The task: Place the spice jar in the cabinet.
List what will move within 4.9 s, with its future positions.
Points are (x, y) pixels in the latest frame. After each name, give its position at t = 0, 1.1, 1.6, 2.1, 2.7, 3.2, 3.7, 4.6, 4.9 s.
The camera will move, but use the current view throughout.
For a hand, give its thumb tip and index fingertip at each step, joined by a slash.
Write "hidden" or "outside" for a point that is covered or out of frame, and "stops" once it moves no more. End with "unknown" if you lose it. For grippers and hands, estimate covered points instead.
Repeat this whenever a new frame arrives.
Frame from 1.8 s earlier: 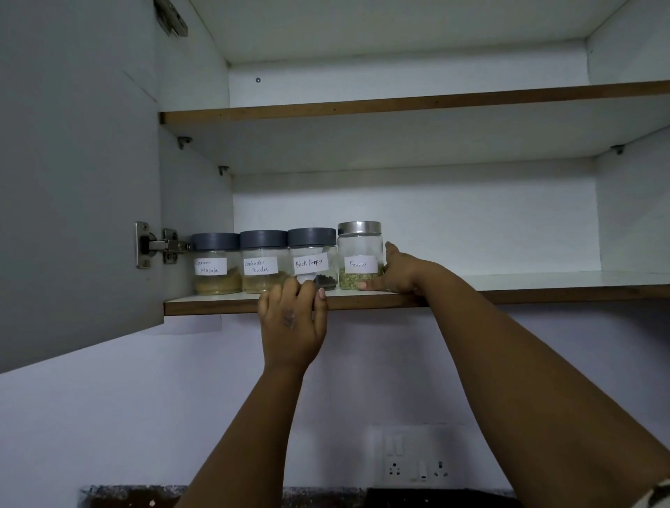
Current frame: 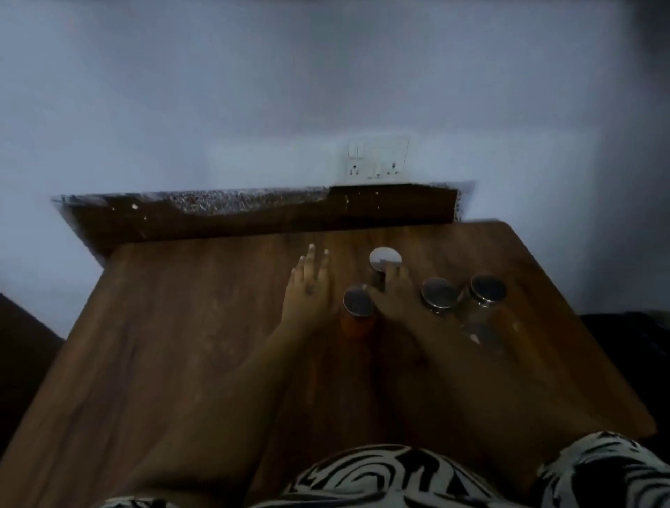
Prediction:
red chilli powder jar: (358, 313) (343, 289) (335, 260) (339, 229) (359, 156) outside outside outside outside
left hand: (344, 293)/(323, 251) (334, 300)/(334, 294) (347, 286)/(324, 257) (353, 269)/(322, 203) (364, 198)/(337, 134) outside outside outside outside
right hand: (364, 287)/(385, 261) (351, 269)/(353, 258) (335, 232)/(339, 232) (352, 178)/(330, 195) (375, 190)/(376, 134) outside outside outside outside

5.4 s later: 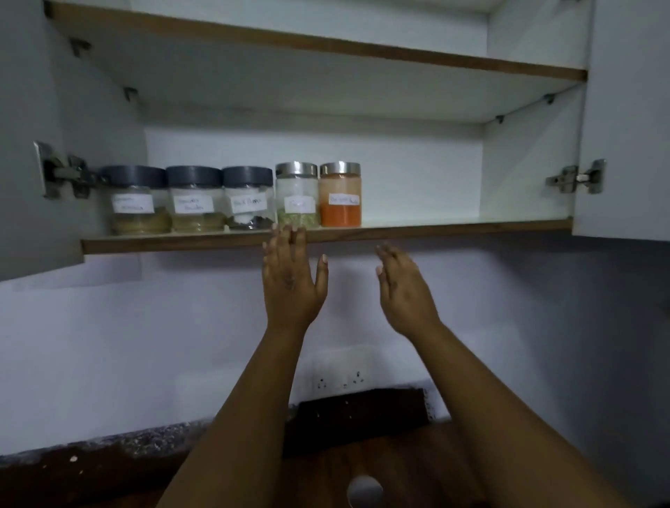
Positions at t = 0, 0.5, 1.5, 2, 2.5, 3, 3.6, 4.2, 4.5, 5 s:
black pepper jar with steel lid: hidden outside outside outside outside (494, 502) (490, 440) (460, 188) (407, 186) (387, 196)
left hand: (319, 257)/(298, 231) outside/(382, 488) outside outside outside outside/(455, 482) (491, 479)/(446, 436) (448, 226)/(414, 188) (385, 210)/(366, 188) (352, 221)/(348, 231)
right hand: (380, 267)/(378, 247) outside/(471, 490) outside (487, 507)/(476, 490) (485, 469)/(469, 473) (493, 460)/(465, 456) (494, 471)/(463, 406) (455, 217)/(462, 161) (408, 209)/(419, 157) (392, 218)/(396, 183)

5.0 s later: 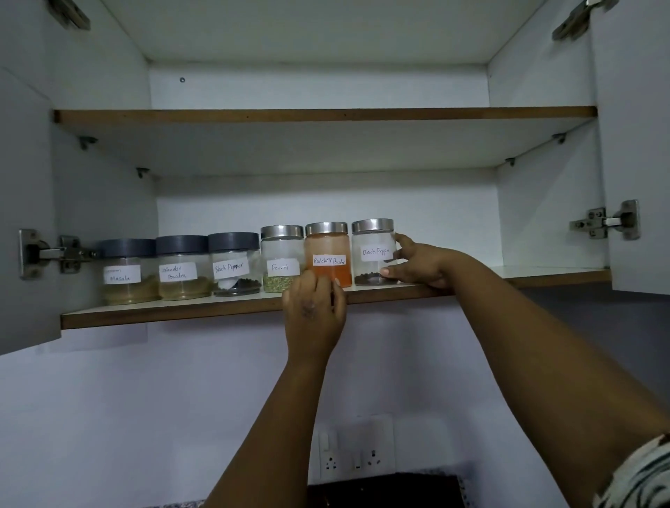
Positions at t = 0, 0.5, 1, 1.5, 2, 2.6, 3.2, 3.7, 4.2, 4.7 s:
left hand: (331, 283)/(327, 294) (329, 283)/(326, 294) (331, 282)/(327, 294) (340, 288)/(327, 297) (352, 334)/(327, 292) outside outside outside outside outside
right hand: (381, 276)/(388, 237) (377, 281)/(400, 239) (374, 281)/(398, 239) (380, 277)/(410, 250) (410, 308)/(418, 277) outside outside outside outside outside

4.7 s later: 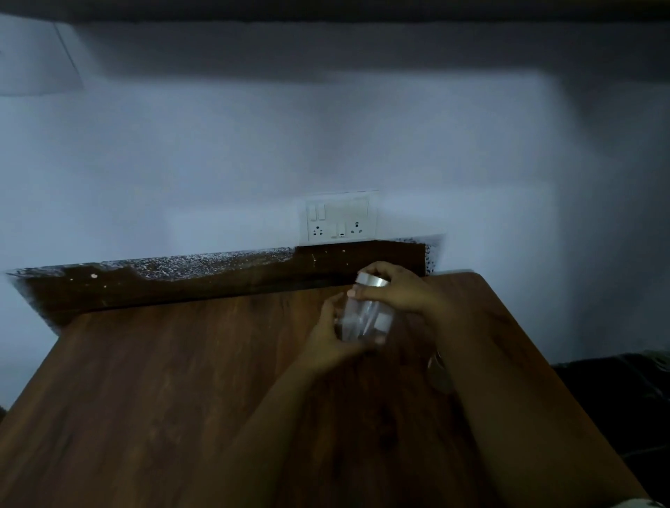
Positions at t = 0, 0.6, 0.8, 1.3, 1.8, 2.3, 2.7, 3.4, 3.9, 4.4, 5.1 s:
cloves jar: (367, 310) (370, 304) (371, 306) (369, 303) (366, 291) (385, 177) outside outside outside outside outside
left hand: (380, 342)/(353, 297) (374, 324)/(363, 296) (378, 326)/(369, 297) (380, 326)/(369, 289) (381, 318)/(353, 272) (395, 208)/(362, 159) (455, 58)/outside outside outside outside outside
right hand: (348, 290)/(355, 275) (350, 266)/(356, 285) (355, 263)/(353, 274) (356, 256)/(355, 269) (368, 243)/(354, 255) (392, 200)/(393, 169) (463, 34)/outside outside outside outside outside

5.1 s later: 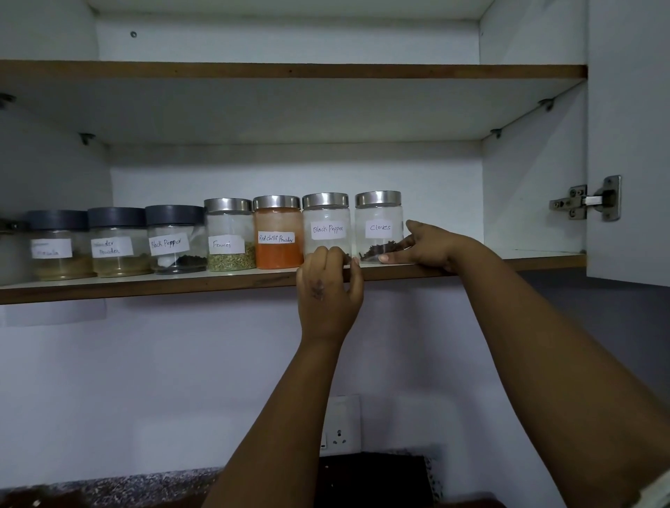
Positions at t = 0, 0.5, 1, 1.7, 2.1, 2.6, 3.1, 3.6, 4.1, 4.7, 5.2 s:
left hand: (349, 262)/(343, 270) (348, 263)/(344, 271) (350, 262)/(343, 270) (330, 401)/(307, 360) outside outside outside outside outside outside outside
right hand: (377, 259)/(398, 232) (374, 257)/(401, 228) (376, 259)/(406, 216) (382, 336)/(417, 285) outside outside outside outside outside outside outside

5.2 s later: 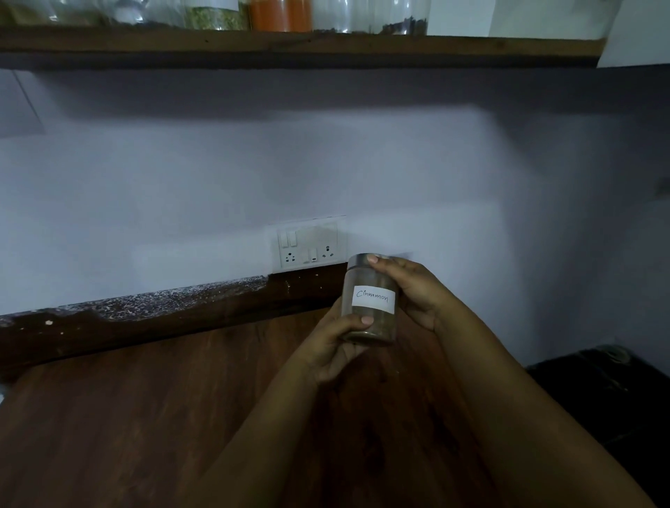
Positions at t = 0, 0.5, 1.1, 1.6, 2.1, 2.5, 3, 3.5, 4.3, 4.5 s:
cinnamon jar: (370, 299) (411, 282) (493, 182) (605, 15) outside outside outside outside stops
left hand: (375, 323)/(376, 293) (421, 302)/(408, 279) (494, 214)/(434, 174) (590, 80)/(531, 3) (541, 3)/outside (509, 22)/outside (428, 18)/(415, 37) (424, 23)/(412, 40) (423, 30)/(410, 43) (421, 31)/(409, 44)
right hand: (367, 261)/(361, 271) (406, 244)/(394, 253) (509, 194)/(484, 165) (591, 72)/outside outside (500, 15)/outside (474, 22)/outside (460, 30)/outside (455, 28)/(460, 13) (456, 28)/(460, 13)

